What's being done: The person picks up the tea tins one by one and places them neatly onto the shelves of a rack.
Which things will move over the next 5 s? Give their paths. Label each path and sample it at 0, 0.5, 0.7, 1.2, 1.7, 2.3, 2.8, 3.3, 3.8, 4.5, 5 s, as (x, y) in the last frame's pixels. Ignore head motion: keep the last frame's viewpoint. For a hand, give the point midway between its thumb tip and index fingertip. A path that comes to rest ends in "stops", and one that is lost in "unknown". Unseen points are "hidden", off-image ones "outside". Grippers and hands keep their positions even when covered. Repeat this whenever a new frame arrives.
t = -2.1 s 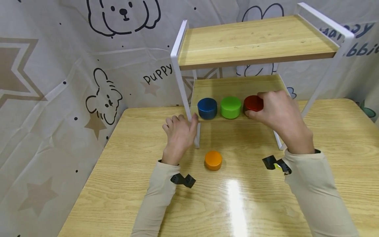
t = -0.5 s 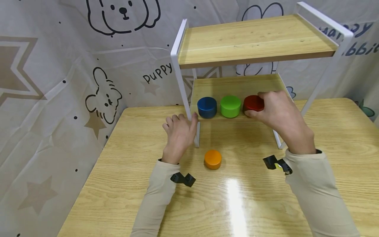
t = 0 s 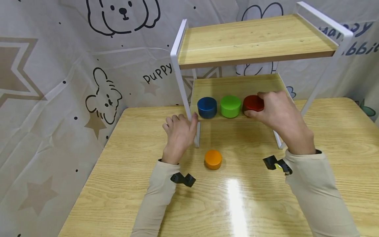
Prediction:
right hand: (250, 110) (250, 109) (250, 109) (254, 112) (263, 119) (257, 135) (222, 154) (212, 160) stops

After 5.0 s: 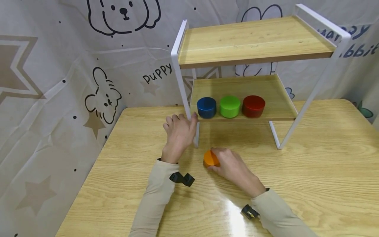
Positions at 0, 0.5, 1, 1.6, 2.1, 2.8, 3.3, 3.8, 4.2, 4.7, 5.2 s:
orange round tea tin: (212, 159) (212, 160) (213, 159) (217, 157) (226, 148) (239, 141) (243, 139) (264, 130) (273, 123) (281, 114) (281, 110)
right hand: (208, 159) (210, 160) (210, 159) (214, 159) (223, 151) (235, 144) (240, 142) (259, 132) (268, 125) (277, 116) (277, 112)

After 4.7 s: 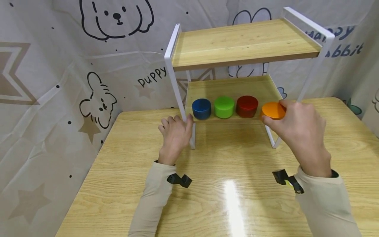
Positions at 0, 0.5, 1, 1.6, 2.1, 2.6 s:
orange round tea tin: (273, 113) (273, 109) (271, 105) stops
right hand: (270, 115) (270, 111) (269, 109) (267, 107) (265, 108) (274, 118)

